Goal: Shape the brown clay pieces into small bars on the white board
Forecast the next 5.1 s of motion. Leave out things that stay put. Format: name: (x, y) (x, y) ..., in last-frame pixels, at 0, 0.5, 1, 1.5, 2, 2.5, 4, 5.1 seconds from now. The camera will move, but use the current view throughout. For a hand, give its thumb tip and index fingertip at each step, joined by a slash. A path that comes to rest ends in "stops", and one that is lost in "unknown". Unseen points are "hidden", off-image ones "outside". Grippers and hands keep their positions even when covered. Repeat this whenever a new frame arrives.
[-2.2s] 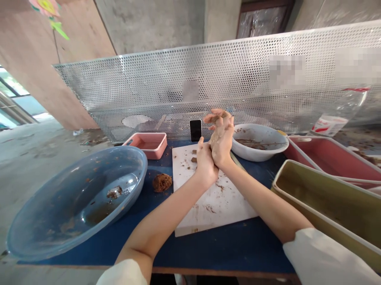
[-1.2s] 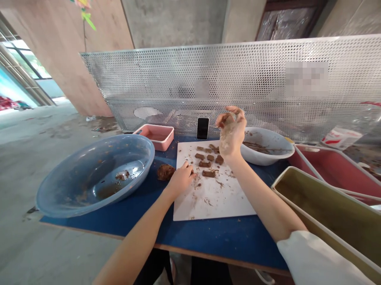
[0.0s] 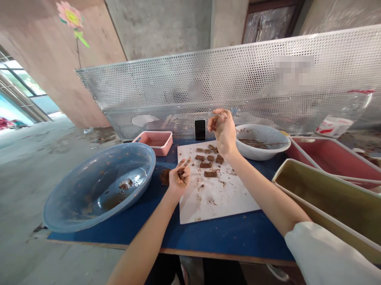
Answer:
small hand-worked brown clay piece: (181, 173) (180, 174) (182, 176) (187, 175) (189, 178) stops
left hand: (185, 168)/(183, 161) (184, 171)/(181, 164) (187, 174)/(184, 167) (190, 176)/(190, 168) (192, 177)/(192, 169) stops
right hand: (227, 106)/(216, 114) (227, 106)/(218, 113) (224, 105)/(218, 113) (221, 152)/(220, 150) (223, 156)/(223, 156) (222, 157)/(223, 157) (220, 156)/(221, 156) (229, 153)/(224, 146)

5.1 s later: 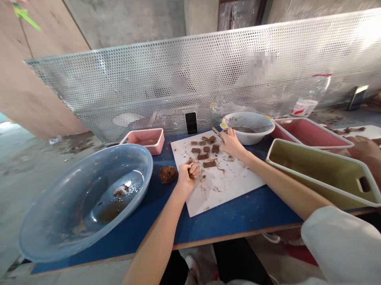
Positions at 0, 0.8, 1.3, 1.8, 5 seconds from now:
left hand: (194, 170)/(193, 162) (194, 170)/(193, 163) (195, 170)/(195, 163) (190, 166)/(192, 162) (216, 131)/(217, 142)
right hand: (223, 142)/(218, 136) (222, 150)/(217, 143) unknown

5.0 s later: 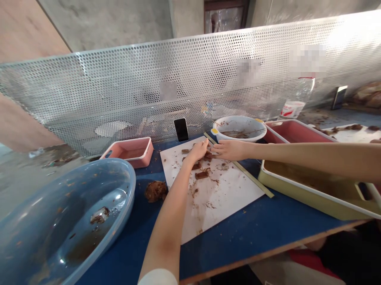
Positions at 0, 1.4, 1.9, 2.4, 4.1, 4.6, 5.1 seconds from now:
left hand: (208, 139)/(210, 150) (196, 132)/(199, 135) (192, 132)/(196, 135) unknown

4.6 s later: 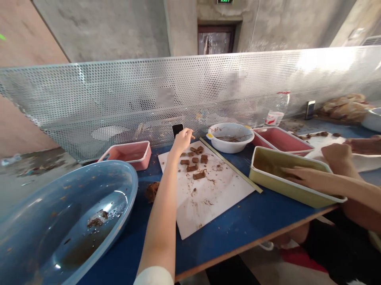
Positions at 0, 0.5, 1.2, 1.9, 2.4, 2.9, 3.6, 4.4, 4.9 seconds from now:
left hand: (191, 131)/(194, 133) (195, 137)/(200, 140) (202, 140)/(203, 148) (201, 141)/(203, 148) unknown
right hand: (277, 159)/(274, 151) (247, 161)/(242, 157) (207, 162)/(203, 155) (207, 163)/(202, 154) (210, 163)/(204, 154) (210, 164)/(205, 155) (210, 163)/(206, 150) stops

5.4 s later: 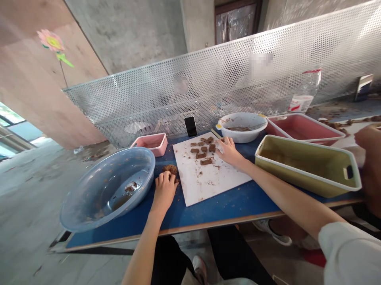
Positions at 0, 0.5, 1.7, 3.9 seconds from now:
small hand-worked brown clay piece: hidden hidden (193, 183) (199, 133)
left hand: (175, 182)/(175, 180) (177, 184)/(180, 177) (192, 171)/(192, 183) (188, 113)/(191, 107)
right hand: (217, 149)/(214, 142) (203, 170)/(200, 166) (195, 186)/(195, 183) (205, 117)/(196, 106)

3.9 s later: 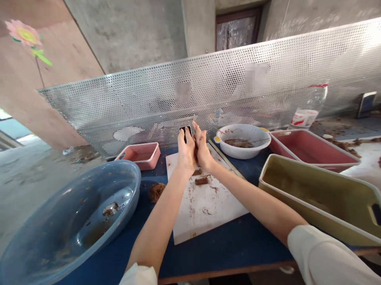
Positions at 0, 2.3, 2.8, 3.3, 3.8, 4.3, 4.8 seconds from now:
small hand-worked brown clay piece: (195, 152) (194, 158) (199, 158) (200, 161) (205, 159) (200, 150) (197, 143)
left hand: (183, 129)/(187, 121) (176, 125)/(170, 110) (178, 132)/(176, 112) unknown
right hand: (202, 134)/(193, 120) (209, 146)/(189, 111) (214, 133)/(193, 112) (234, 128)/(207, 100) (242, 123)/(214, 100) (224, 119)/(199, 108) (244, 113)/(207, 100)

